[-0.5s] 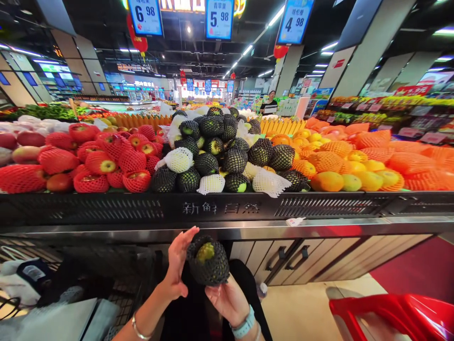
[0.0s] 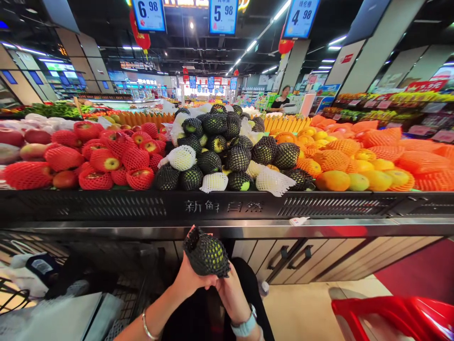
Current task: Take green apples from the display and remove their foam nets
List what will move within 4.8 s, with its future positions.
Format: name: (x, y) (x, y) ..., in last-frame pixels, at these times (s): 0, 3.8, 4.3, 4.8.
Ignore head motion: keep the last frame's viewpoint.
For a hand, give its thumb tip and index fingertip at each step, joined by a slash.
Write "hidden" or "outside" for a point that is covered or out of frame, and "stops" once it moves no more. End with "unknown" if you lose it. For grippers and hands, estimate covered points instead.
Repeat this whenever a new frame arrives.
green apple in black foam net: (207, 254) hidden hidden (228, 210)
right hand: (217, 265)/(214, 260) (202, 276)/(202, 248) unknown

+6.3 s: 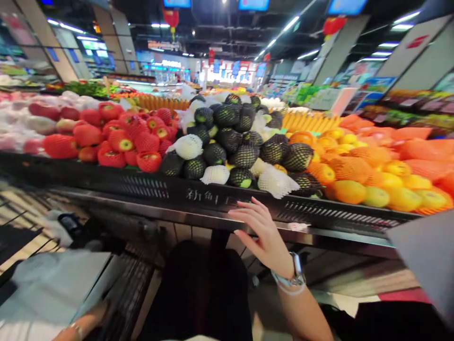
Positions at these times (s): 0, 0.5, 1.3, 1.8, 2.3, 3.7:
black foam net: hidden hidden (243, 259) (228, 263) hidden (217, 257)
right hand: (234, 229)/(227, 216) (238, 240)/(230, 233) (253, 252)/(252, 244) (268, 235)/(264, 227) (281, 166)/(275, 166) (312, 239)/(325, 217)

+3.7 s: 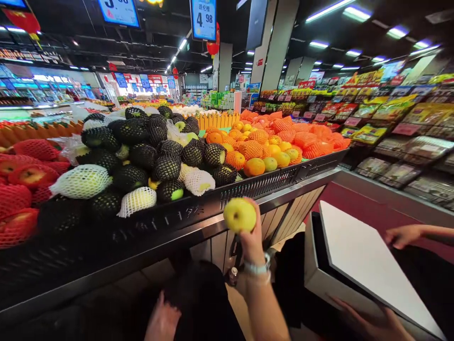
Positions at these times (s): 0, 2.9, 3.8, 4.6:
black foam net: (181, 292) hidden (202, 284) (200, 283)
green apple: (240, 216) hidden (203, 282) (200, 282)
right hand: (238, 224)/(244, 198) (212, 276)/(208, 268) (204, 275)/(203, 259) (203, 274)/(203, 263)

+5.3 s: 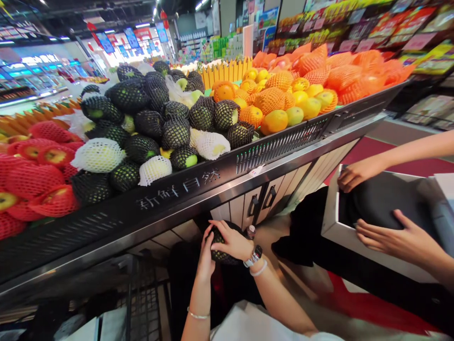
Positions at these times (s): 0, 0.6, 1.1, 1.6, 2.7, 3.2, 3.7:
black foam net: (223, 246) (216, 242) (211, 247) (221, 240) (219, 247) (217, 251) (208, 249)
green apple: (223, 245) (216, 241) (211, 246) (221, 240) (219, 247) (217, 251) (208, 247)
left hand: (213, 232)/(213, 226) (206, 234)/(211, 229) (204, 240)/(205, 232) unknown
right hand: (210, 247)/(209, 223) (221, 263)/(219, 224) (221, 242)/(214, 240) (221, 243)/(214, 240) (251, 257)/(241, 230) (223, 247)/(215, 241) (222, 252)/(223, 224)

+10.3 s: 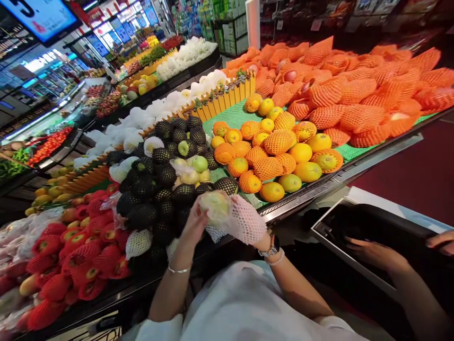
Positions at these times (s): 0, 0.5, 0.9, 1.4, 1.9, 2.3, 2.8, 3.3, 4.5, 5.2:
pale green apple: (216, 206) (199, 219) (204, 229) (193, 246) (191, 240) (194, 237) (196, 231) (190, 232) (191, 234) (188, 231)
white foam net: hidden hidden (212, 242) (195, 248) (192, 242) (195, 239) (198, 234) (192, 235) (191, 241) (189, 235)
left hand: (208, 206)/(210, 192) (208, 227)/(202, 212) (201, 238)/(206, 227) (180, 241)/(193, 236) (182, 239)/(189, 232) (184, 237)/(193, 230) (185, 233)/(194, 226) (179, 232)/(187, 221) unknown

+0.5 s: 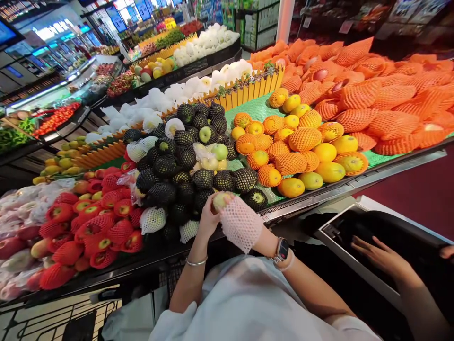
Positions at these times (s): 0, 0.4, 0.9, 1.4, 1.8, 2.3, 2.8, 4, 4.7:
pale green apple: (221, 202) (223, 212) (211, 228) (210, 221) (213, 219) (214, 214) (210, 214) (215, 214) (210, 211)
white foam net: hidden (230, 226) (212, 230) (210, 224) (215, 221) (217, 217) (212, 217) (215, 221) (210, 216)
left hand: (231, 210)/(223, 195) (221, 221)/(223, 212) (198, 222)/(209, 219) (198, 220)/(206, 214) (202, 218)/(211, 213) (203, 215)/(213, 209) (197, 213)/(204, 203) unknown

